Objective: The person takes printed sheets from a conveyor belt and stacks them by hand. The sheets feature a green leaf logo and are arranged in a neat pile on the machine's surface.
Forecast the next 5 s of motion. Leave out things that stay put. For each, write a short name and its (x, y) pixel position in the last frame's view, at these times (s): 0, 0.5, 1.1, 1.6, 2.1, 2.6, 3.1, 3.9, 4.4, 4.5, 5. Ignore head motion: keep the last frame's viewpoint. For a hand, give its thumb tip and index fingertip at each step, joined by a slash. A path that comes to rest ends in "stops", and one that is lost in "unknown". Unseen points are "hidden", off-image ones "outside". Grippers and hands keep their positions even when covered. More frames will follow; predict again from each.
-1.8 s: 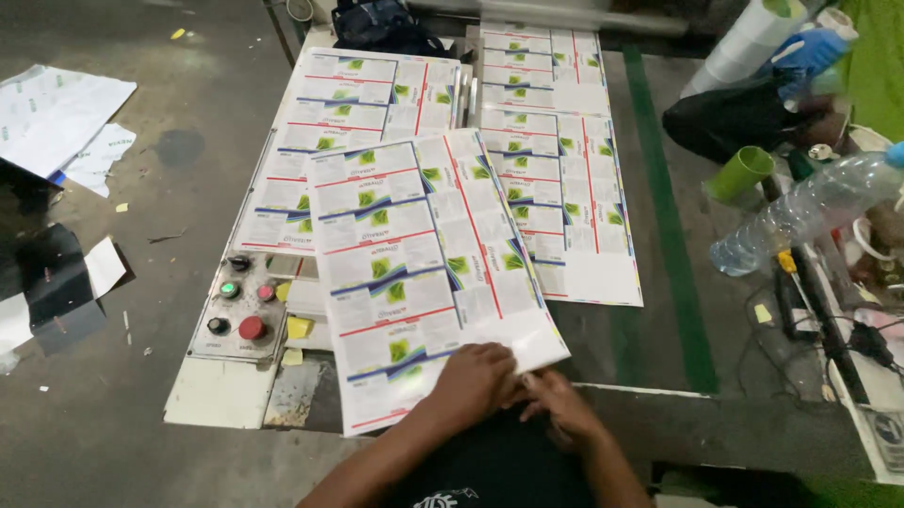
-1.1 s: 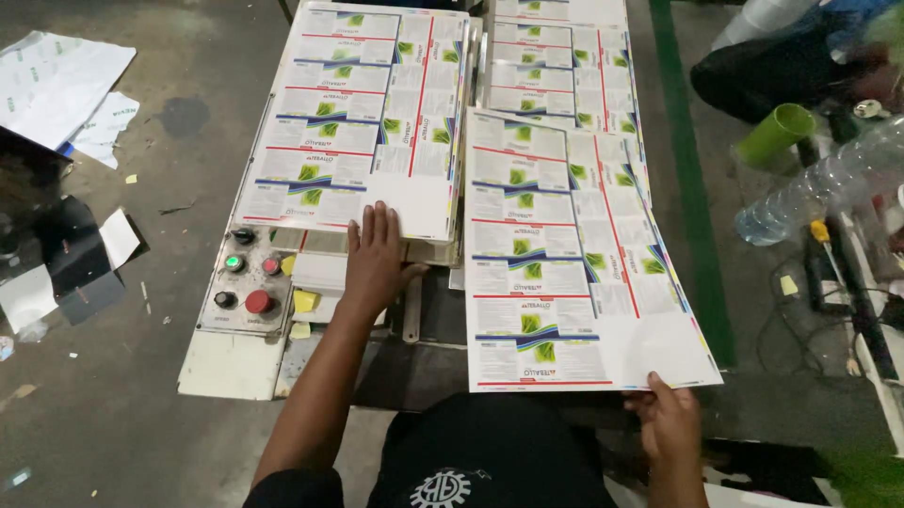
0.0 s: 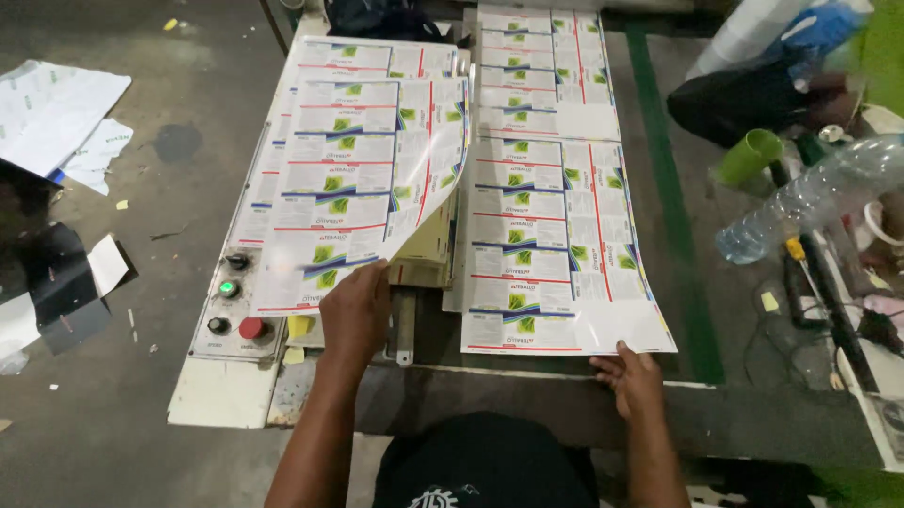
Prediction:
printed sheet with green leaf logos: (559, 240) (554, 154) (554, 154) (554, 154) (554, 154) (554, 154) (554, 154) hidden hidden hidden hidden
printed sheet with green leaf logos: (376, 186) (430, 229) (557, 266) (584, 281) (574, 257) (550, 72) stops
printed sheet with green leaf logos: hidden (350, 116) (350, 116) (378, 165) (384, 174) (384, 223) (485, 271) (581, 279) (578, 276) (573, 261) (528, 70)
printed sheet with green leaf logos: hidden hidden hidden hidden hidden (350, 120) (350, 120) (376, 171) (377, 182) (374, 180) (363, 208)
left hand: (385, 274)/(384, 266) (523, 356)/(514, 344) (420, 260)/(388, 218) (387, 258)/(384, 251) (382, 270)/(381, 262) (480, 329)/(481, 314) (461, 300)/(462, 285) (401, 261)/(400, 253) (384, 267)/(380, 262) (383, 266)/(380, 260) (416, 296)/(412, 281)
right hand: (621, 346)/(616, 346) (544, 345)/(534, 340) (644, 384)/(641, 370) (657, 404)/(655, 391) (637, 379)/(637, 367) (601, 361)/(598, 346) (603, 360)/(597, 349) (657, 405)/(658, 391) (641, 395)/(641, 382) (634, 379)/(632, 367) (622, 357)/(624, 344)

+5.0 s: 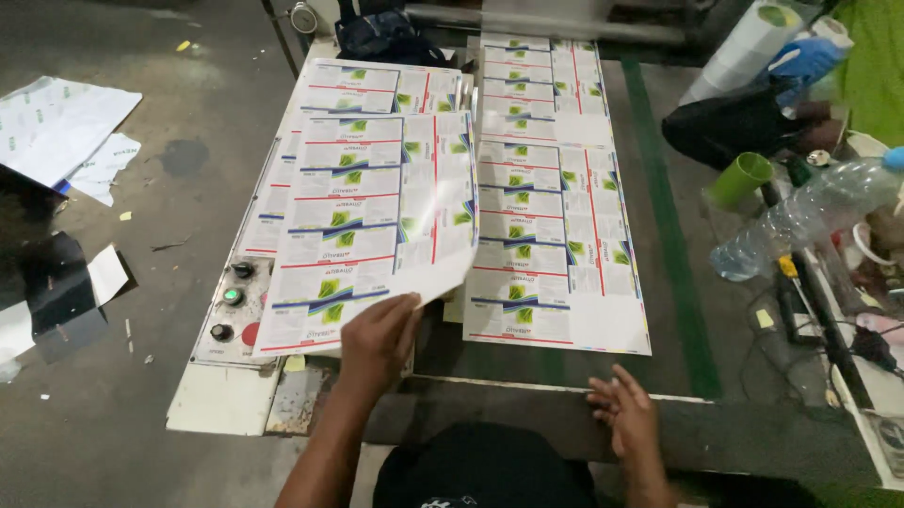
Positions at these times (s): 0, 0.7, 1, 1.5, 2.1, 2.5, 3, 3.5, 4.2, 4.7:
printed sheet with green leaf logos: (379, 223) (515, 282) (569, 293) (582, 309) (555, 261) (541, 121) stops
printed sheet with green leaf logos: hidden (359, 157) (361, 153) (377, 198) (382, 206) (416, 260) (509, 289) (565, 302) (570, 290) (565, 124)
printed sheet with green leaf logos: hidden hidden hidden hidden hidden (353, 152) (353, 152) (364, 177) (388, 207) (392, 234)
left hand: (417, 312)/(414, 298) (437, 286)/(433, 266) (402, 280)/(386, 242) (385, 268)/(381, 264) (386, 283)/(386, 269) (498, 366)/(495, 360) (419, 272)/(409, 249) (380, 268)/(377, 264) (383, 282)/(379, 277) (431, 317)/(431, 306)
right hand: (615, 380)/(617, 368) (604, 386)/(599, 377) (641, 403)/(643, 390) (642, 427)/(647, 413) (620, 368)/(619, 361) (554, 384)/(547, 368) (604, 383)/(601, 371) (652, 415)/(651, 403) (624, 410)/(623, 398) (600, 386)/(601, 372)

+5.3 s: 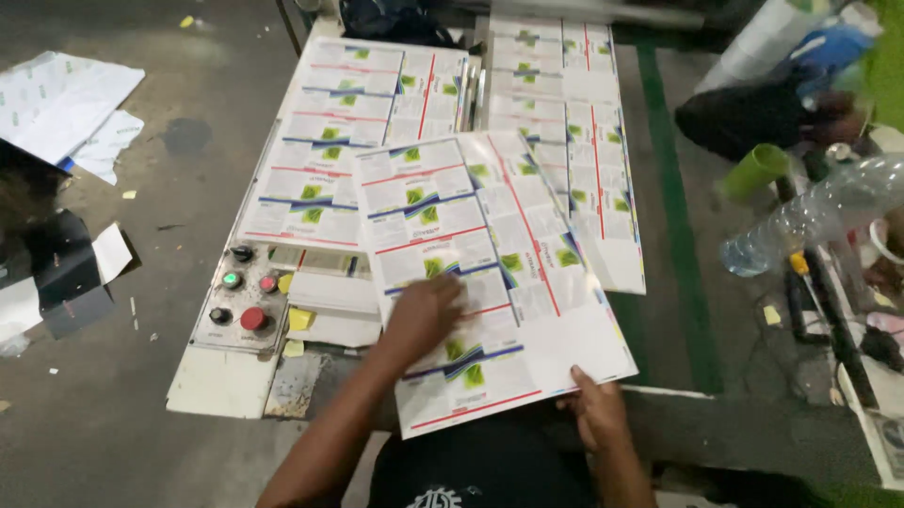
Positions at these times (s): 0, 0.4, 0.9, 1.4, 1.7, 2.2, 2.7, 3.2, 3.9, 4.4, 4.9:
printed sheet with green leaf logos: (483, 277) (571, 277) (593, 294) (588, 270) (572, 235) (569, 88) (569, 88) (569, 88) (569, 88) (569, 88) hidden
printed sheet with green leaf logos: (364, 135) (368, 141) (394, 173) (386, 185) (368, 193) (424, 251) (519, 271) (574, 290) (574, 261) (553, 209) (553, 209)
printed sheet with green leaf logos: hidden hidden hidden hidden hidden (363, 127) (363, 127) (369, 146) (388, 182) (421, 241) (490, 283)
left hand: (462, 313)/(460, 293) (406, 271)/(392, 232) (395, 251)/(394, 243) (389, 263)/(388, 254) (391, 268)/(392, 255) (515, 355)/(516, 333) (412, 258)/(397, 227) (370, 253)/(375, 244) (397, 277)/(394, 272) (478, 349)/(479, 337) (459, 312)/(461, 292)
right hand: (573, 370)/(576, 353) (634, 396)/(639, 382) (642, 419)/(646, 405) (625, 397)/(629, 385) (615, 339)/(613, 334) (542, 359)/(529, 351) (612, 372)/(609, 361) (642, 411)/(645, 397) (623, 366)/(620, 359) (547, 364)/(542, 348) (583, 375)/(580, 364)

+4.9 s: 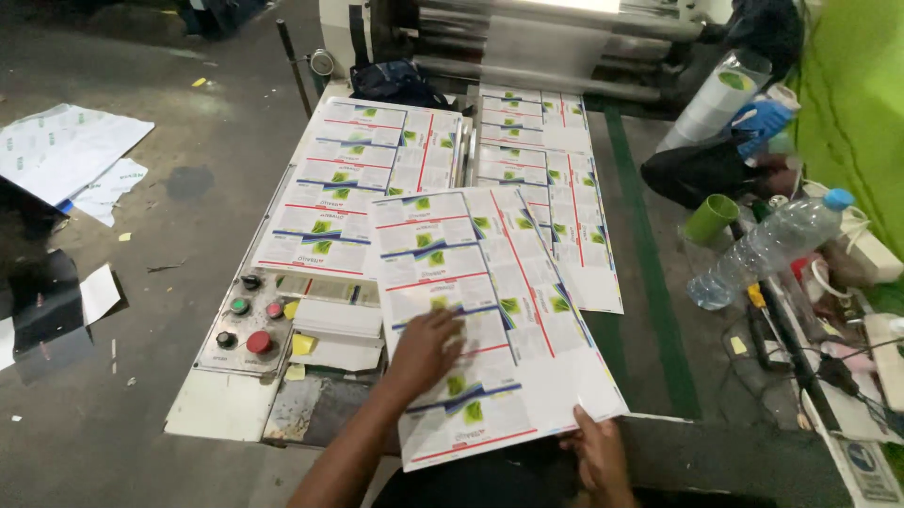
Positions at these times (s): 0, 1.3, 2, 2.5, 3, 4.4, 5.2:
printed sheet with green leaf logos: (487, 319) (553, 300) (569, 241) (569, 241) (569, 241) (569, 241) hidden
printed sheet with green leaf logos: (370, 181) (408, 229) (517, 312) (508, 320) (553, 314) (591, 130) (591, 130)
printed sheet with green leaf logos: hidden hidden (385, 194) (385, 194) (379, 195) (453, 248) (552, 295)
left hand: (459, 345)/(461, 325) (410, 320)/(409, 312) (538, 428)/(534, 401) (410, 301)/(407, 282) (375, 295)/(377, 285) (480, 366)/(484, 350) (403, 311)/(393, 280)
right hand: (576, 411)/(573, 400) (608, 402)/(607, 394) (535, 406)/(518, 412) (592, 403)/(589, 395) (632, 442)/(634, 430) (510, 383)/(502, 372) (596, 418)/(591, 414)

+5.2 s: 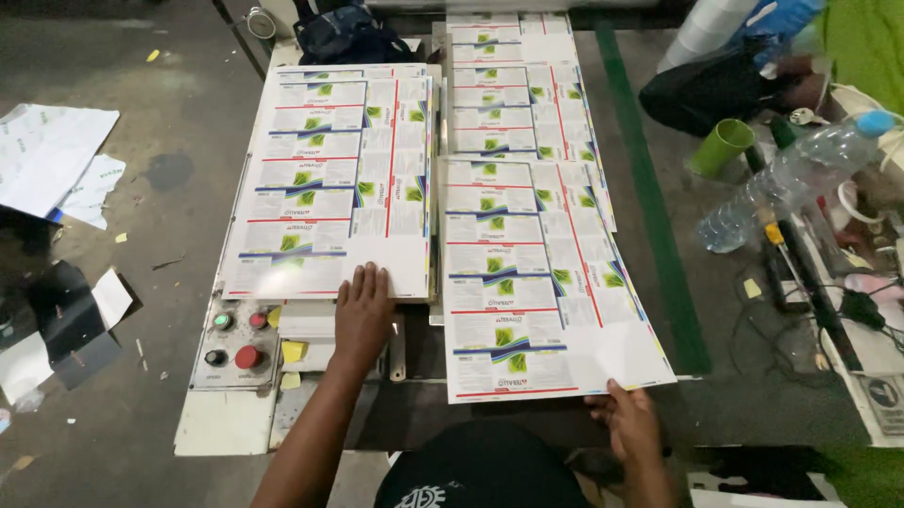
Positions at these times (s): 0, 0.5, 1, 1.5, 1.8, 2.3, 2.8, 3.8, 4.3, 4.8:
printed sheet with green leaf logos: (542, 277) (558, 285) (544, 271) (536, 222) (536, 222) (536, 222) (536, 222) (536, 222) hidden hidden
printed sheet with green leaf logos: (339, 181) (354, 200) (366, 231) (425, 280) (440, 274) (542, 295) (569, 310) (532, 225) (524, 177) (524, 177)
printed sheet with green leaf logos: hidden hidden hidden (342, 173) (342, 173) (342, 173) (355, 206) (357, 249) (431, 275) (527, 290)
left hand: (395, 301)/(379, 270) (370, 287)/(368, 279) (382, 322)/(379, 312) (498, 379)/(500, 359) (488, 384)/(485, 349) (401, 297)/(375, 264) (379, 286)/(375, 282) (395, 320)/(390, 313) (509, 395)/(509, 372) (403, 283)/(375, 248)
right hand: (612, 381)/(606, 376) (625, 400)/(623, 392) (602, 371)/(597, 367) (537, 376)/(527, 365) (535, 378)/(531, 366) (638, 408)/(642, 389) (662, 416)/(661, 404) (609, 316)/(611, 309) (521, 377)/(511, 370) (625, 394)/(622, 380)

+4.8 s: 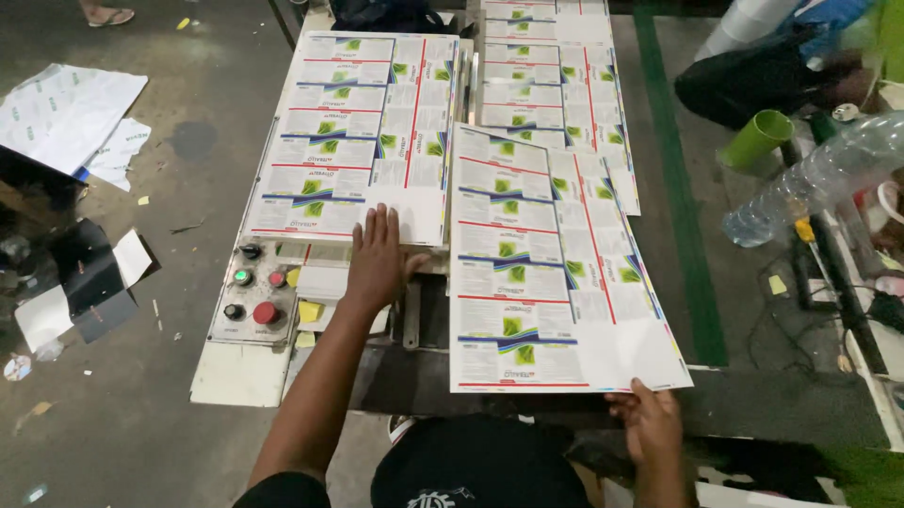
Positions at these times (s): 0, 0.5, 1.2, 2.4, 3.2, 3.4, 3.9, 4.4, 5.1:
printed sheet with green leaf logos: (554, 260) (579, 284) (571, 98) (571, 98) (571, 98) (571, 98) (571, 98) hidden hidden
printed sheet with green leaf logos: (362, 133) (381, 167) (389, 198) (588, 287) (569, 253) (568, 238) (561, 173) stops
printed sheet with green leaf logos: hidden hidden hidden (383, 155) (389, 205) (388, 210) (448, 258) (558, 263) (578, 274)
printed sheet with green leaf logos: hidden hidden hidden hidden hidden hidden (355, 129) (355, 129) (382, 180)
left hand: (422, 253)/(396, 216) (395, 253)/(395, 248) (413, 299)/(412, 286) (389, 238)/(389, 230) (404, 288)/(401, 277) (409, 294)/(411, 281) (530, 383)/(527, 351) (411, 245)/(382, 205) (400, 272)/(399, 262)
right hand: (636, 381)/(634, 367) (650, 412)/(647, 402) (622, 351)/(613, 342) (664, 406)/(668, 393) (637, 363)/(639, 352) (631, 341)/(629, 338) (541, 353)/(526, 341) (634, 370)/(635, 359) (653, 394)/(656, 382)

